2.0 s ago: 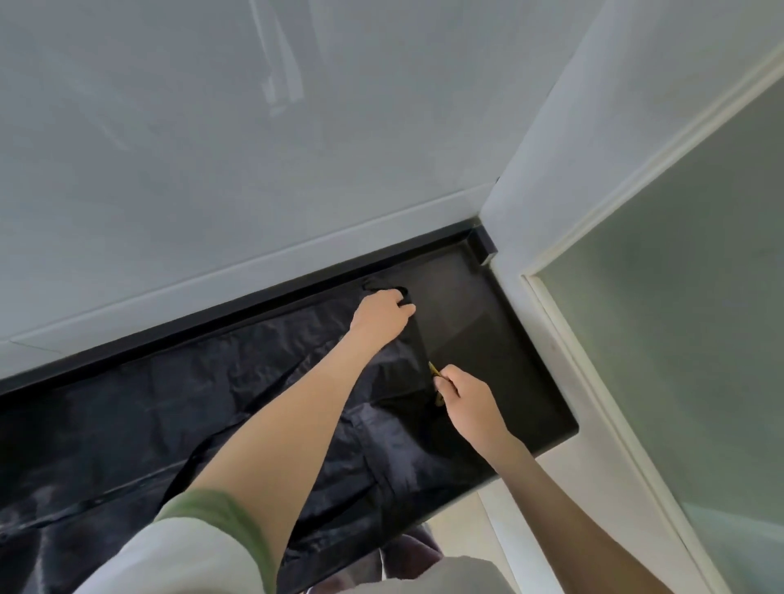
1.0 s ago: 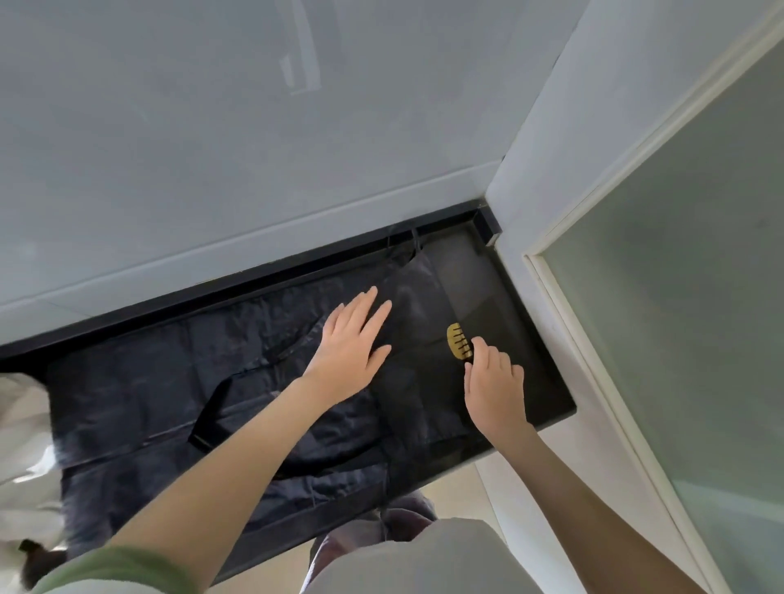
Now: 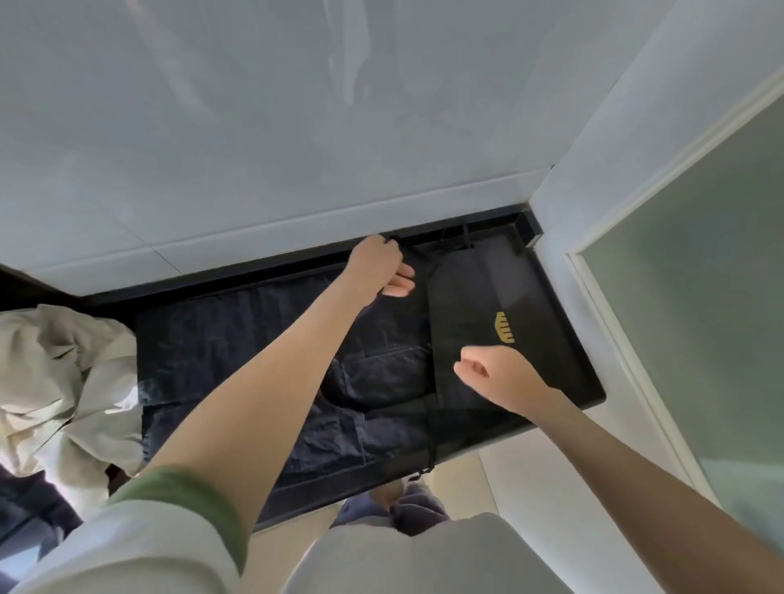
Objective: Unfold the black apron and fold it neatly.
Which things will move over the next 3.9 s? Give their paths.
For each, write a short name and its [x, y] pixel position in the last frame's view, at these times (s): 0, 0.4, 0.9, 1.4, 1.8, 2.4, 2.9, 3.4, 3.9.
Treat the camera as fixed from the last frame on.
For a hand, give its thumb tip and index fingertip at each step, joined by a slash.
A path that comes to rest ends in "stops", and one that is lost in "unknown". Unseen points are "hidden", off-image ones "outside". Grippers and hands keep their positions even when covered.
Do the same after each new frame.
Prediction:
black apron with gold cutlery print: [343, 386] [334, 400] [330, 367] [329, 368] [329, 353] [339, 376] [343, 388] [329, 376] [351, 363]
left hand: [391, 246]/[399, 259] [388, 368]/[385, 359] [358, 401]/[354, 375] [363, 393]/[344, 417] [354, 384]/[336, 402] [333, 380]/[323, 387] [420, 304]/[408, 271] [397, 280]/[393, 257] [428, 278]/[428, 279]
right hand: [458, 362]/[477, 376] [427, 417]/[433, 410] [378, 416]/[369, 411] [379, 418]/[375, 434] [393, 381]/[394, 372] [510, 282]/[481, 308] [492, 278]/[501, 253] [454, 242]/[457, 244] [465, 184]/[452, 203]

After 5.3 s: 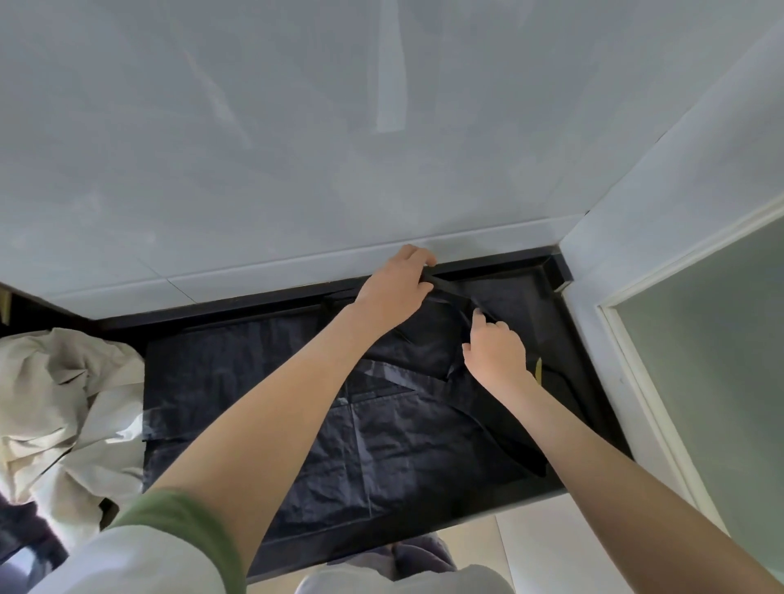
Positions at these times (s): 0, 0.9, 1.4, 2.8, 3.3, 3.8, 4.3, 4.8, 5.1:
black apron with gold cutlery print: [343, 410] [343, 413] [359, 423] [354, 408] [352, 407] [354, 415] [362, 421] [354, 438] [368, 399]
left hand: [427, 280]/[432, 261] [349, 318]/[347, 315] [400, 337]/[391, 301] [427, 389]/[454, 355] [453, 381]/[458, 358] [459, 440]/[470, 381] [345, 365]/[335, 339] [317, 365]/[311, 332] [295, 342]/[287, 331]
right hand: [465, 336]/[477, 306] [498, 335]/[489, 350] [529, 368]/[563, 325] [506, 391]/[512, 404] [470, 416]/[470, 402] [542, 387]/[549, 370] [421, 352]/[419, 310] [405, 354]/[404, 338] [419, 309]/[420, 307]

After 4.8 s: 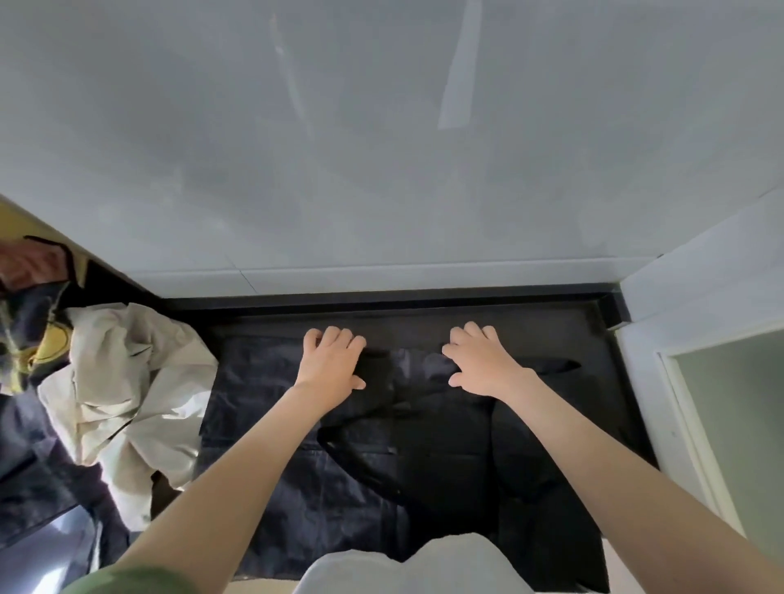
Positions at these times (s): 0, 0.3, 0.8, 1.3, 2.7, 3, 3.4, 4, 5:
black apron with gold cutlery print: [392, 447] [414, 412] [411, 390] [428, 395] [404, 392] [405, 384] [410, 390] stops
left hand: [363, 369]/[361, 335] [348, 345]/[342, 333] [362, 415]/[374, 384] [418, 431]/[422, 387] [499, 355]/[491, 350] [494, 340]/[487, 341] [501, 335]/[492, 354] [466, 421]/[478, 377] [454, 405]/[448, 356]
right hand: [451, 371]/[451, 354] [476, 329]/[477, 328] [497, 402]/[478, 366] [494, 451]/[478, 404] [534, 436]/[545, 433] [535, 421]/[547, 414] [471, 435]/[464, 402] [514, 468]/[514, 447] [468, 387]/[478, 357]

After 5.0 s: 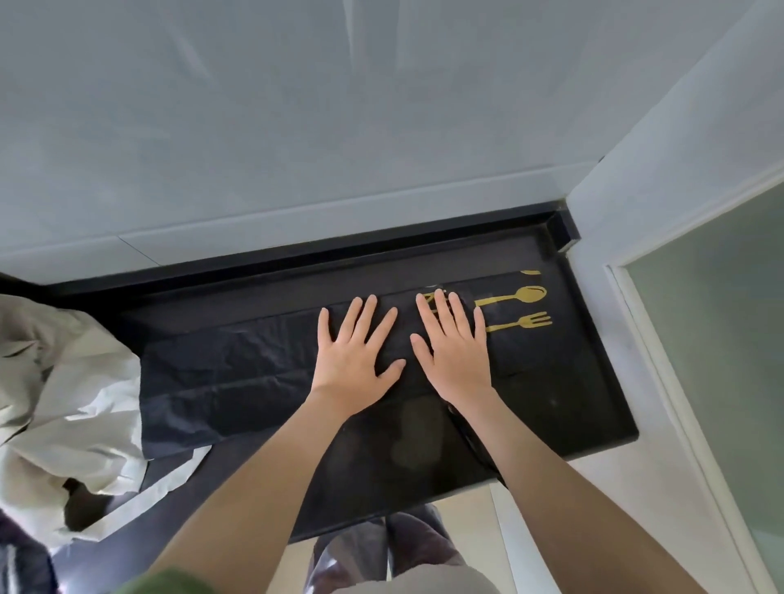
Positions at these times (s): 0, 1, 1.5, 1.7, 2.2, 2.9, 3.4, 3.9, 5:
black apron with gold cutlery print: [349, 349] [364, 351] [394, 354] [407, 355] [426, 347] [432, 344] [415, 349] [431, 347] [431, 362]
left hand: [401, 355]/[391, 305] [192, 381]/[165, 355] [231, 361]/[239, 355] [258, 335]/[269, 348] [291, 352]/[287, 312] [262, 353]/[260, 362] [296, 336]/[310, 338] [331, 359]/[326, 316] [327, 361]/[328, 341]
right hand: [417, 334]/[426, 302] [241, 409]/[238, 364] [276, 386]/[273, 336] [264, 316]/[254, 337] [317, 353]/[324, 349] [326, 361]/[324, 330] [309, 333]/[305, 331] [351, 347]/[373, 327] [331, 310]/[328, 324]

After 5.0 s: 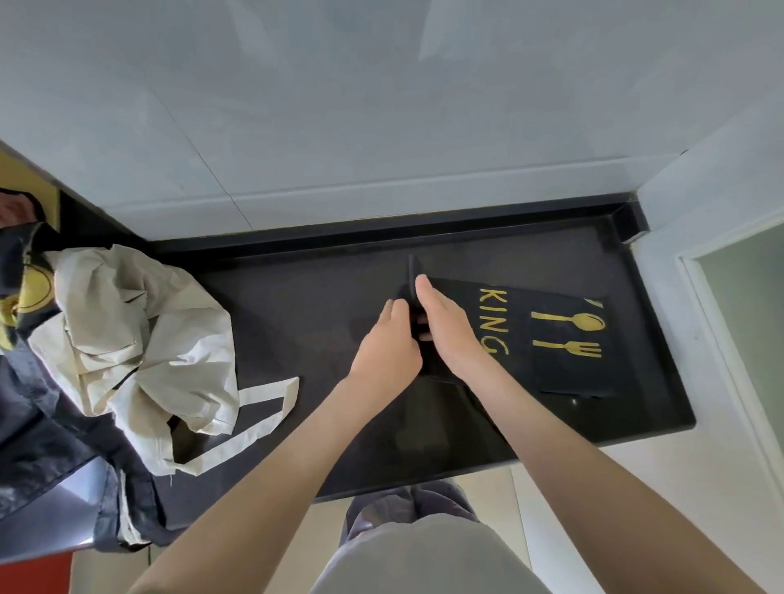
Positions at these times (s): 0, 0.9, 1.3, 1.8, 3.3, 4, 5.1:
black apron with gold cutlery print: [508, 337] [496, 334] [500, 333] [494, 341] [475, 314] [475, 335] [477, 337]
left hand: [408, 329]/[408, 311] [414, 328]/[400, 332] [436, 323]/[423, 326] [437, 329]/[430, 313] [421, 323]/[430, 303] [433, 344]/[442, 320] [390, 322]/[370, 321]
right hand: [416, 281]/[405, 296] [433, 319]/[450, 310] [445, 318]/[446, 324] [479, 310]/[493, 312] [444, 373]/[455, 368] [409, 391]/[413, 393] [442, 346]/[447, 335]

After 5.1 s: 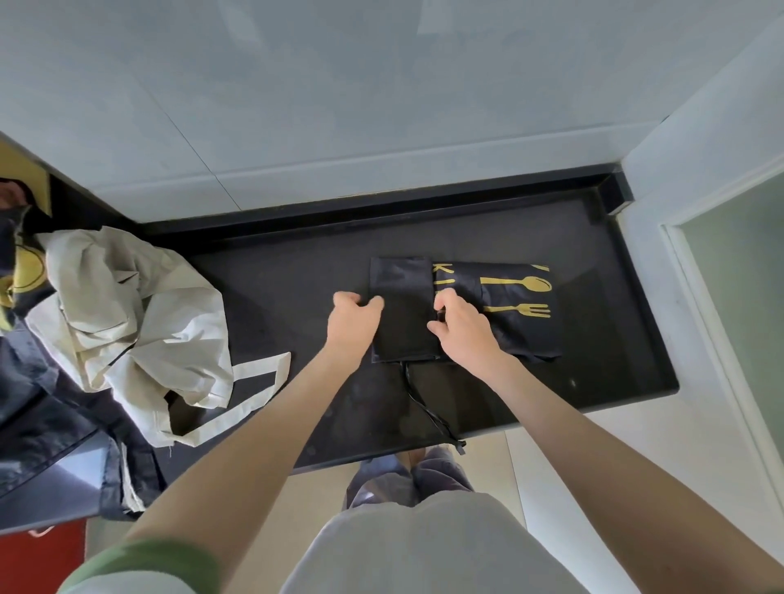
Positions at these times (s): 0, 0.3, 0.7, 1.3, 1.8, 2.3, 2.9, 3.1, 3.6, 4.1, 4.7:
black apron with gold cutlery print: [463, 309] [467, 306] [451, 316] [447, 315] [447, 314] [442, 325] [445, 329] [450, 329] [468, 322] [444, 321] [427, 323]
left hand: [377, 297]/[358, 298] [400, 298]/[395, 286] [387, 311]/[357, 266] [458, 348]/[469, 305] [424, 342]/[443, 337] [454, 343]/[462, 303] [383, 323]/[358, 293] [390, 322]/[355, 315] [407, 298]/[418, 313] [434, 308]/[438, 306] [405, 311]/[397, 295]
right hand: [430, 319]/[434, 309] [427, 305]/[431, 308] [443, 283]/[436, 288] [512, 303]/[513, 304] [510, 323]/[531, 298] [523, 339]/[556, 281] [473, 320]/[480, 300] [469, 322]/[462, 278] [414, 292]/[424, 291] [427, 295]/[438, 293] [415, 312]/[419, 293]

